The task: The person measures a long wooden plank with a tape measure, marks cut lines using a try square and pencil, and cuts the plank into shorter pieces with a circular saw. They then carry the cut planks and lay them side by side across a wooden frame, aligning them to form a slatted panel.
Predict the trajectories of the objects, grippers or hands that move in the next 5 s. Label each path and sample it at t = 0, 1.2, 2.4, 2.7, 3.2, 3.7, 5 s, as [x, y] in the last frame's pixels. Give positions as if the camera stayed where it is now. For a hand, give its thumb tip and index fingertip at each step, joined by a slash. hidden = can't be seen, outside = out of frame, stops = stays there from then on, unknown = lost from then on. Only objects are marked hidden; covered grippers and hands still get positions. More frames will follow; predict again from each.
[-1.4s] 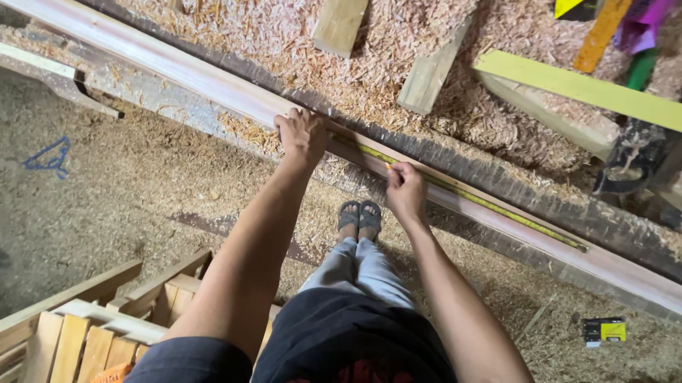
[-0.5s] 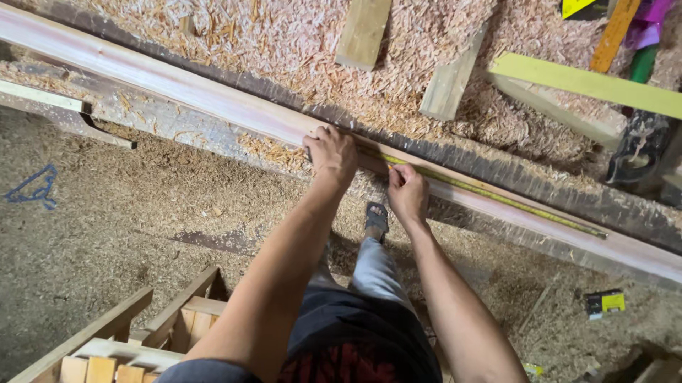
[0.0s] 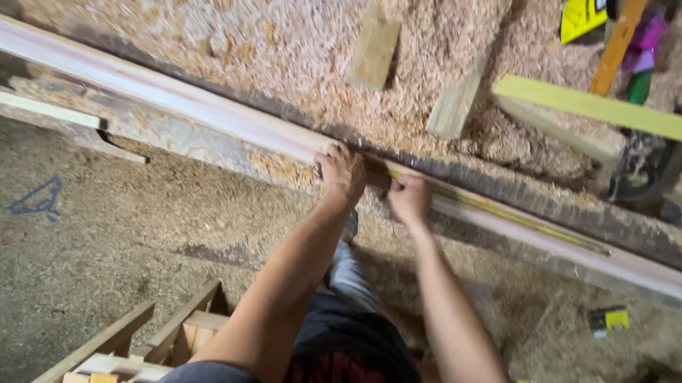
tape measure with yellow blade: [352, 165] [147, 92] [136, 86] [131, 84] [117, 74] [130, 79] outside
orange pencil: [396, 181] hidden hidden hidden hidden [192, 110] hidden
left hand: [357, 174]/[346, 165] [151, 91]/[139, 93] [155, 85]/[136, 83] [146, 95]/[140, 93] [118, 73]/[103, 85] [118, 65]/[114, 77] outside
right hand: [395, 185]/[393, 187] [352, 155]/[359, 166] [337, 143]/[347, 146] [334, 146]/[339, 152] [353, 152]/[356, 158] [194, 121]/[192, 108] [246, 114]/[246, 105]

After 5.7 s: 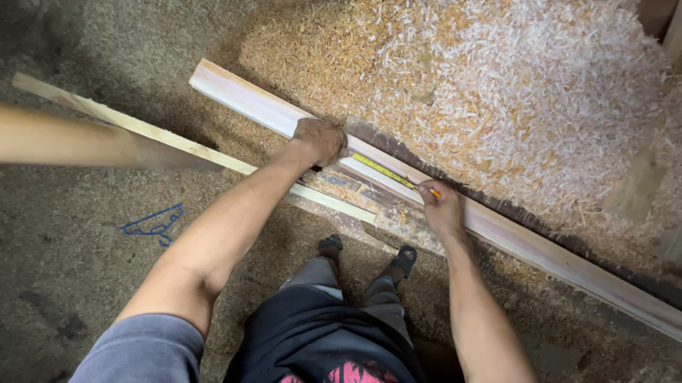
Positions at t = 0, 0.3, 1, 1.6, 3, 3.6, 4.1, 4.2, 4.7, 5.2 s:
tape measure with yellow blade: [341, 151] [324, 136] [161, 57] [163, 58] [401, 217] outside outside outside outside outside
orange pencil: [434, 193] [437, 189] [436, 188] [431, 189] [475, 242] outside outside outside outside outside
left hand: [352, 156]/[332, 152] [335, 145]/[306, 143] [164, 49]/[165, 55] [163, 57]/[162, 61] [393, 231]/[404, 222] [630, 373]/[607, 370] outside outside outside outside
right hand: [421, 189]/[418, 187] [425, 189]/[424, 185] [424, 185]/[428, 183] [418, 186]/[421, 182] [469, 237]/[468, 237] outside/[619, 368] outside outside outside outside

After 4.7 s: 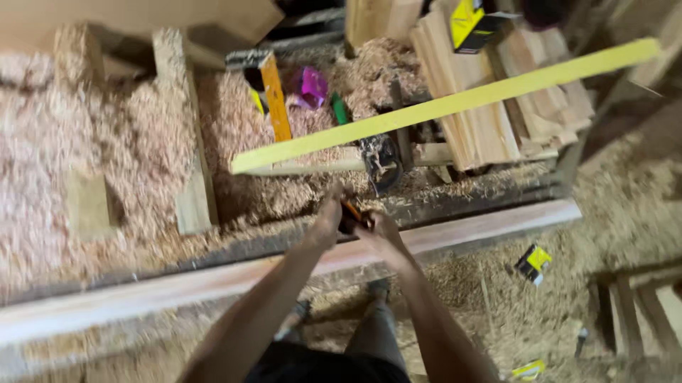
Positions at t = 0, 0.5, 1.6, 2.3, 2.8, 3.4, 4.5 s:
tape measure with yellow blade: [351, 218] [350, 163] [339, 149] stops
orange pencil: [336, 218] [358, 155] hidden hidden hidden [421, 280] [402, 239]
orange try square with black handle: [274, 94] [274, 94] [381, 157] [444, 249] [411, 257] [389, 267] [388, 268]
left hand: [335, 181]/[355, 189] [301, 164]/[302, 165] [379, 230]/[382, 225] [377, 261]/[368, 236] [384, 234]/[361, 199] [377, 235]/[358, 226] [380, 237]/[356, 228]
right hand: [354, 225]/[363, 223] [348, 155]/[356, 161] [377, 189]/[375, 188] [437, 271]/[435, 279] [410, 279]/[408, 286] [424, 277]/[413, 271] [405, 244]/[403, 238]

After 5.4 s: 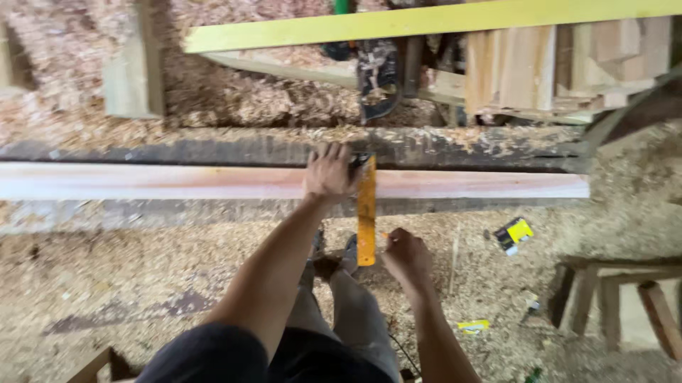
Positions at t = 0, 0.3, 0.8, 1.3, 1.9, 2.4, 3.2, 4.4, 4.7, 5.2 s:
orange pencil: [388, 236] [387, 216] [289, 191] [167, 188] [156, 188] [106, 186] [23, 184] outside outside outside
orange try square with black handle: [367, 206] [340, 202] [171, 199] [100, 206] [98, 208] [93, 206] outside outside outside outside
left hand: [360, 168]/[346, 148] [338, 182]/[340, 155] [166, 159]/[152, 136] [91, 159]/[91, 139] [88, 157]/[89, 139] [86, 158]/[89, 135] outside outside outside outside
right hand: [390, 243]/[389, 249] [389, 217]/[387, 215] [292, 196]/[291, 198] [167, 194]/[169, 196] [155, 194]/[161, 190] [132, 185]/[135, 182] [28, 200]/[27, 196] outside outside outside

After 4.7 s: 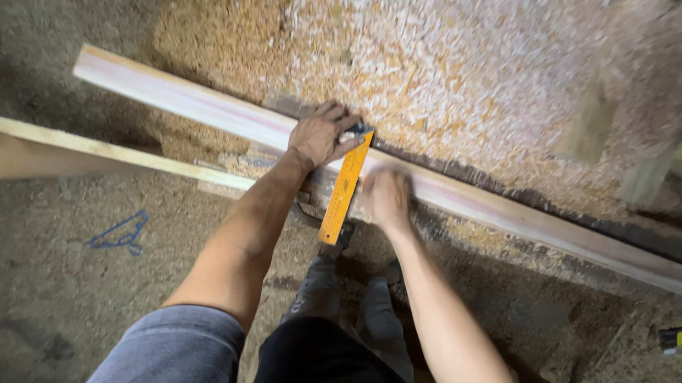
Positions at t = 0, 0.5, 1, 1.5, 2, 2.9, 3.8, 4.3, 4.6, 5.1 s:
orange pencil: [382, 166] [396, 187] [362, 207] [370, 194] [382, 199] hidden hidden hidden hidden hidden
orange try square with black handle: [346, 185] [346, 183] [347, 184] [291, 179] [311, 176] hidden hidden hidden hidden hidden
left hand: [361, 143]/[357, 119] [362, 142]/[357, 114] [362, 142]/[358, 117] [255, 160]/[231, 156] [291, 175]/[268, 148] [646, 379]/outside outside outside outside outside
right hand: [369, 190]/[368, 198] [402, 199]/[396, 195] [373, 202]/[367, 204] [378, 202]/[375, 200] [389, 205]/[388, 196] outside outside outside outside outside

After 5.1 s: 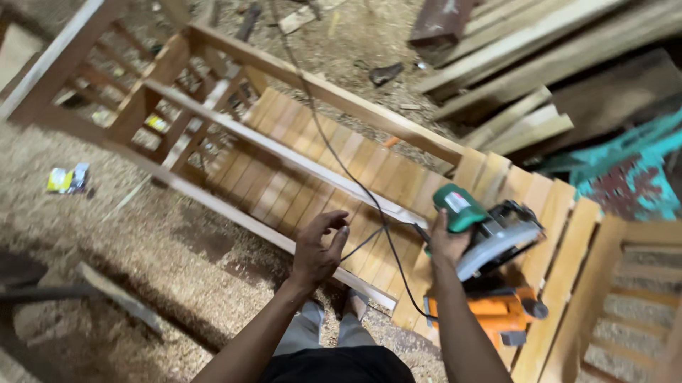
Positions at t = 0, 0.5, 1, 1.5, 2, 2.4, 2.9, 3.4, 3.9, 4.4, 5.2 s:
green circular saw: [485, 232] [434, 194] [196, 215] outside outside outside outside outside outside outside outside
long pale wooden plank: outside outside outside outside outside outside outside [152, 382] [114, 339] [93, 329] [99, 322]
left hand: [346, 228]/[345, 212] [259, 218]/[257, 208] [96, 273]/[95, 262] outside outside outside outside outside outside outside outside
right hand: [443, 209]/[473, 215] [420, 201]/[428, 185] [223, 229]/[217, 214] [5, 288]/[13, 281] outside outside outside outside outside outside outside

